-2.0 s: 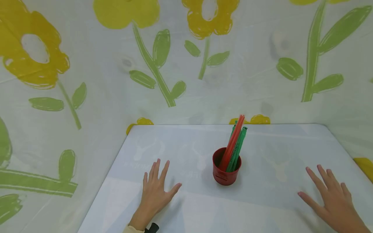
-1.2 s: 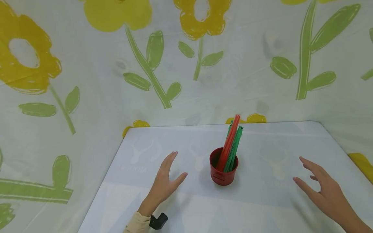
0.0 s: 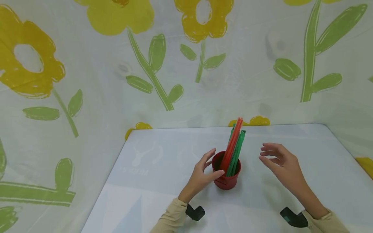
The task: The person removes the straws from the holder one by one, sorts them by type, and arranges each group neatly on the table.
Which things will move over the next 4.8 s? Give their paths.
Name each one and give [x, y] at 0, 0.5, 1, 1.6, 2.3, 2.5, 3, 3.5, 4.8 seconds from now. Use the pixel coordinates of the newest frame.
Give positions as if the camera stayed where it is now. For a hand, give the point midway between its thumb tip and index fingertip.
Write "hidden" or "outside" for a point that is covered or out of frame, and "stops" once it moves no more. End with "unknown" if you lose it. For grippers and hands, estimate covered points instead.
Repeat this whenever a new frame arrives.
green wrapped straw: [237, 155] [237, 155] [236, 155] [242, 150] [255, 138] [259, 137] [259, 145] [255, 153] [248, 168]
right hand: [261, 152] [244, 147] [238, 150] [245, 142] [259, 129] [264, 128] [263, 131] [257, 137] [247, 151]

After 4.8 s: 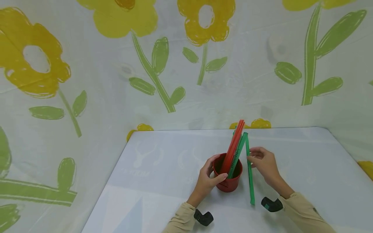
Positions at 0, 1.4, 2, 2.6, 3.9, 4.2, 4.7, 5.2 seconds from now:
green wrapped straw: [249, 170] [247, 177] stops
right hand: [249, 153] [245, 162] [246, 161] [249, 152] [243, 144] stops

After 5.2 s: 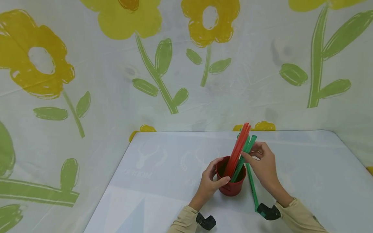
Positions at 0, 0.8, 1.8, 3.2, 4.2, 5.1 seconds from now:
green wrapped straw: [243, 160] [246, 157] [262, 145] [269, 156] [266, 166] [263, 175]
right hand: [245, 149] [250, 145] [270, 131] [273, 135] [264, 143] [259, 152]

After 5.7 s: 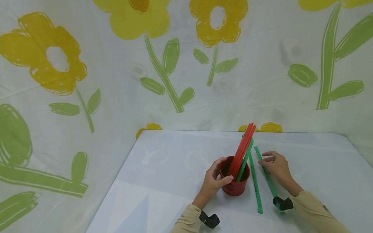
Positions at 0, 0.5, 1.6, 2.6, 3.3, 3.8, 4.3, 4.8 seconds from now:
right hand: [261, 159] [261, 163] [263, 165] [263, 160] [262, 154] [256, 152] [250, 152] [246, 152]

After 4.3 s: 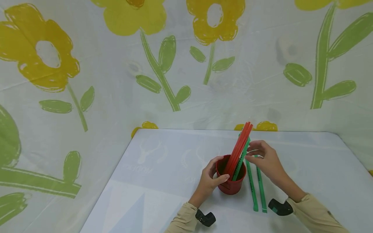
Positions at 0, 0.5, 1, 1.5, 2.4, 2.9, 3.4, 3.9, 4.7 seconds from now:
green wrapped straw: [241, 159] [241, 160] [244, 158] [250, 155] [269, 144] [278, 143] [281, 148] [282, 153] [281, 164]
right hand: [246, 150] [243, 151] [247, 149] [256, 144] [280, 130] [289, 127] [289, 131] [288, 136] [284, 143]

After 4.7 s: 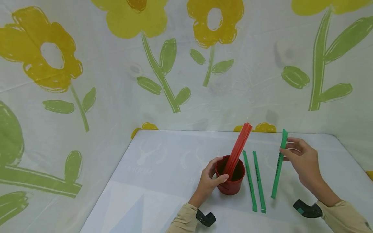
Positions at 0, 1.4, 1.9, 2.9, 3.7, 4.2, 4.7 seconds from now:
green wrapped straw: [280, 164] [272, 177] [272, 178] [270, 182] stops
right hand: [282, 144] [271, 154] [270, 155] [267, 163] [267, 164] [267, 158] [262, 150]

